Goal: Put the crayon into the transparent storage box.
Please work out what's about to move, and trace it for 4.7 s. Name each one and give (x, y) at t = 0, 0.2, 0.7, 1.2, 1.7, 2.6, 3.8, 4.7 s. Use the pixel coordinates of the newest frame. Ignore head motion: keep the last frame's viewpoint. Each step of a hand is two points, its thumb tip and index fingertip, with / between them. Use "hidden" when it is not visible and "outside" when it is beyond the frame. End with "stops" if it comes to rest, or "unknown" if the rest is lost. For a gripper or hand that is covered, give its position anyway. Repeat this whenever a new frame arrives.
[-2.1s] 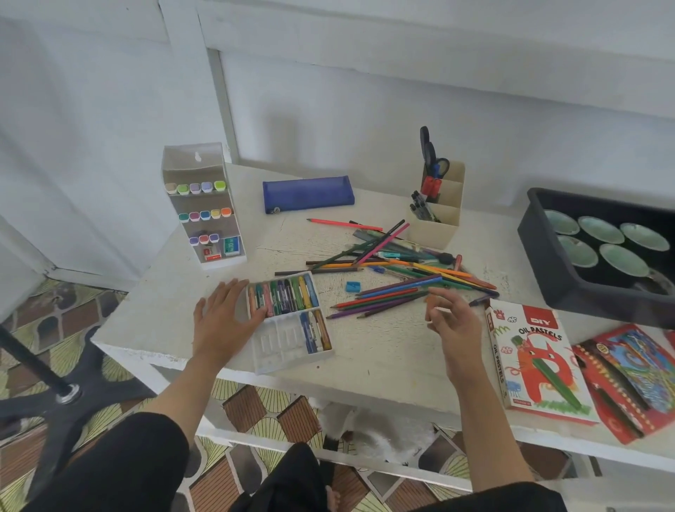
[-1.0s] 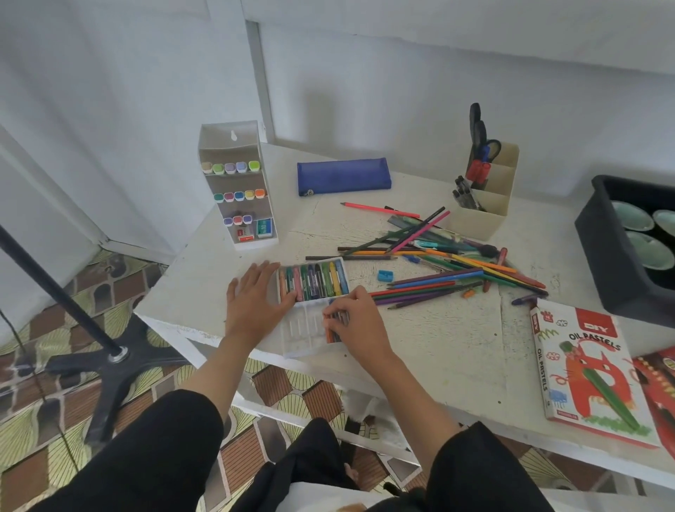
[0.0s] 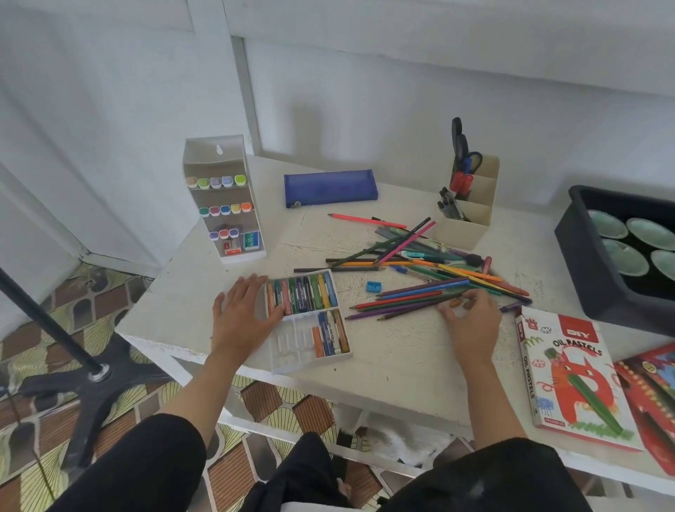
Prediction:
transparent crayon storage box: (306, 319) (306, 319) (306, 319) (306, 319) (306, 319) (306, 319) (306, 319) (319, 315)
yellow-orange crayon: (458, 303) (463, 303) (451, 306) (321, 314) (314, 334) (316, 337) (330, 332) (330, 332)
purple crayon: (510, 307) (510, 307) (510, 307) (510, 307) (510, 307) (510, 307) (471, 312) (330, 337)
left hand: (280, 302)/(263, 276) (279, 303)/(263, 276) (280, 303)/(262, 276) (280, 305)/(263, 277) (282, 304)/(264, 276) (281, 304)/(264, 276) (283, 302)/(265, 274) (292, 303)/(279, 272)
right hand: (440, 304)/(460, 298) (448, 300)/(461, 296) (441, 302)/(451, 289) (316, 311)/(315, 304) (310, 316)/(309, 318) (319, 326)/(321, 327) (470, 322)/(471, 309) (321, 320)/(324, 299)

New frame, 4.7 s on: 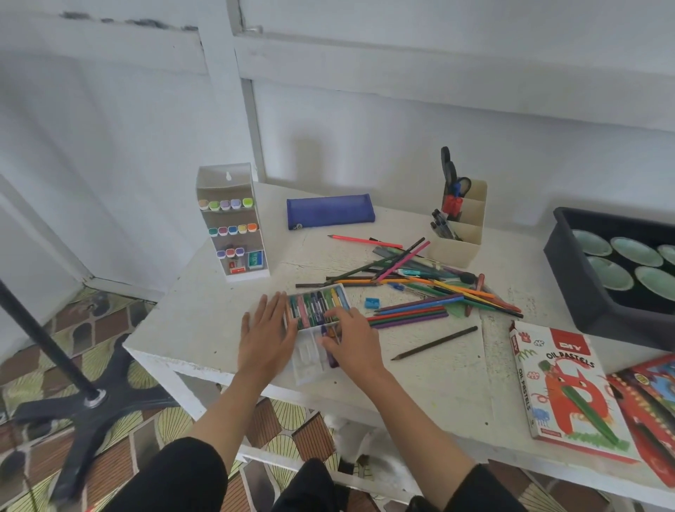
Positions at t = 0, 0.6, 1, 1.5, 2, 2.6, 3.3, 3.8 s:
red-orange crayon: (509, 306) (509, 306) (509, 306) (508, 303) (507, 306) (449, 307) (322, 342) (321, 351)
right hand: (321, 334)/(324, 314) (321, 335)/(329, 314) (372, 327)/(368, 312) (505, 300)/(499, 293) (505, 305)/(513, 314) (454, 297)/(463, 289) (314, 341)/(324, 324) (340, 320)/(344, 308)

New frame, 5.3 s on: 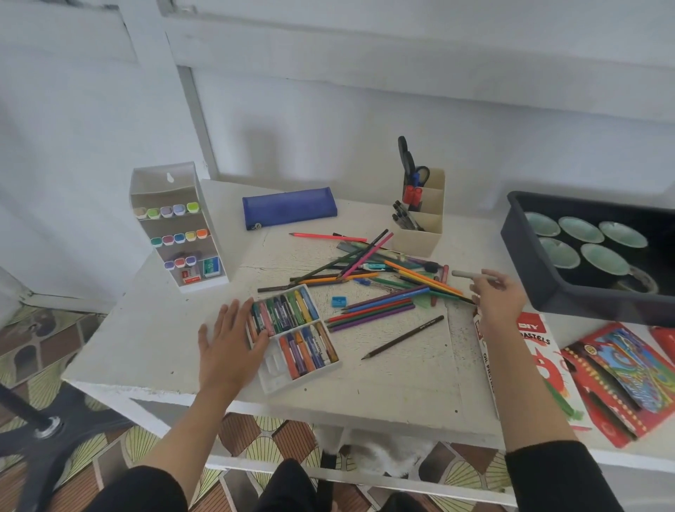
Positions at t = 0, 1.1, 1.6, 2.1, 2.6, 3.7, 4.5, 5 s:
gray crayon: (470, 276) (284, 336) (279, 358) stops
pinkish-red crayon: (445, 273) (445, 273) (445, 273) (445, 273) (445, 273) (451, 254) (285, 337) (266, 360)
left hand: (264, 329)/(249, 298) (263, 327)/(246, 297) (250, 323)/(245, 296) stops
right hand: (478, 277)/(484, 270) (280, 349)/(279, 331) (267, 353)/(267, 330) (270, 361)/(269, 335) (376, 284)/(370, 280) (450, 259)/(454, 262) (284, 340)/(286, 331) (268, 361)/(252, 341)

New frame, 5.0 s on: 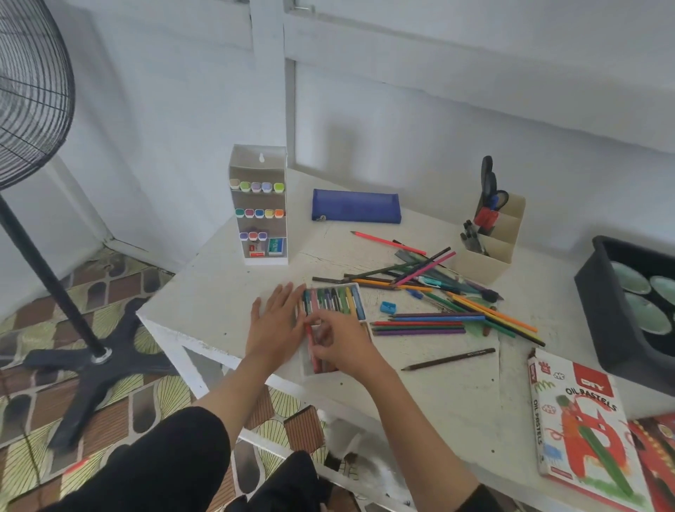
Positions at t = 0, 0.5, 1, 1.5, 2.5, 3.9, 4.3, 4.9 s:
brown crayon: (486, 329) (486, 329) (493, 318) (498, 309) (499, 300) (306, 356) stops
left hand: (302, 307)/(300, 281) (294, 304)/(299, 280) (294, 306)/(293, 281) (294, 308)/(292, 282) (296, 306)/(293, 282) (291, 305)/(293, 282) (292, 306)/(294, 281) (356, 295)/(375, 291)
right hand: (312, 346)/(302, 323) (315, 348)/(314, 309) (438, 303)/(430, 294) (491, 301)/(507, 314) (518, 297)/(518, 294) (306, 348)/(305, 338) (329, 338)/(325, 337) (449, 348)/(441, 347)

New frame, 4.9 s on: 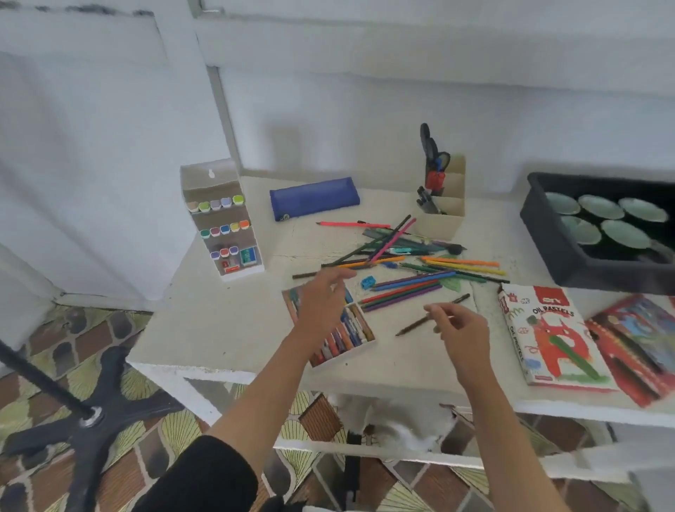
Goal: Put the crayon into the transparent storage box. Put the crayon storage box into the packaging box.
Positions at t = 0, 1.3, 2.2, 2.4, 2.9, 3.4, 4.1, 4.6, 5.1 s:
transparent crayon storage box: (329, 322) (329, 322) (329, 322) (329, 322) (329, 322) (329, 322) (321, 320) (325, 299) (336, 294)
oil pastels packaging box: (555, 336) (615, 286) (485, 163) (427, 131) (356, 182) (245, 319) (187, 375) (192, 364) (224, 356)
left hand: (340, 281)/(356, 273) (553, 254)/(544, 238) (407, 159)/(433, 125) (362, 115)/(373, 70) (397, 175)/(352, 57) (295, 319)/(274, 235) (244, 383)/(229, 303) (244, 376)/(223, 292) (281, 365)/(275, 283)
right hand: (432, 305)/(425, 306) (599, 267)/(616, 242) (474, 136)/(476, 126) (439, 106)/(448, 91) (381, 132)/(368, 126) (341, 238)/(317, 220) (343, 310)/(274, 323) (343, 310)/(281, 276) (360, 317)/(299, 267)

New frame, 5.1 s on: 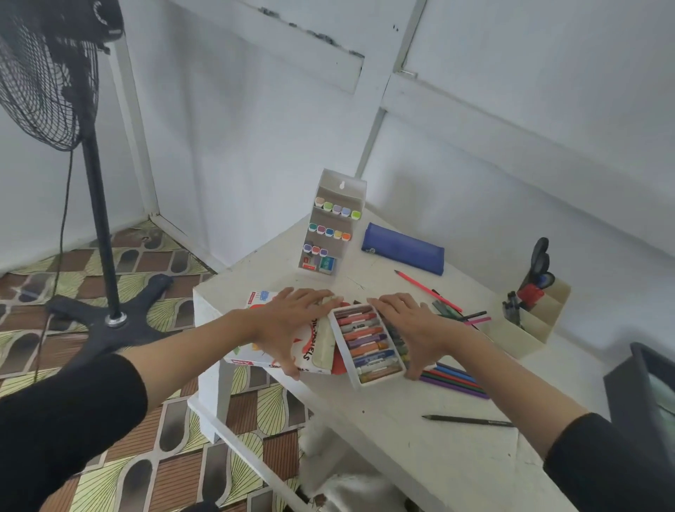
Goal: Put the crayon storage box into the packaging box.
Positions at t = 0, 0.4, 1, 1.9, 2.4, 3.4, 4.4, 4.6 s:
transparent crayon storage box: (388, 340) (394, 345) (398, 346) (397, 350) (386, 308) hidden hidden hidden
oil pastels packaging box: (283, 331) (283, 331) (296, 338) (298, 350) (325, 326) (333, 296) (324, 307) (321, 306)
left hand: (308, 373)/(343, 298) (306, 372)/(341, 294) (323, 379)/(357, 299) (333, 388)/(362, 311) (368, 354)/(365, 265) (369, 297)/(341, 247) (312, 265)/(311, 253) (310, 264)/(312, 259)
right hand: (399, 375)/(368, 297) (406, 383)/(377, 302) (404, 384)/(380, 301) (397, 381)/(384, 310) (379, 347)/(374, 260) (356, 284)/(364, 262) (362, 278)/(366, 276) (354, 287)/(362, 284)

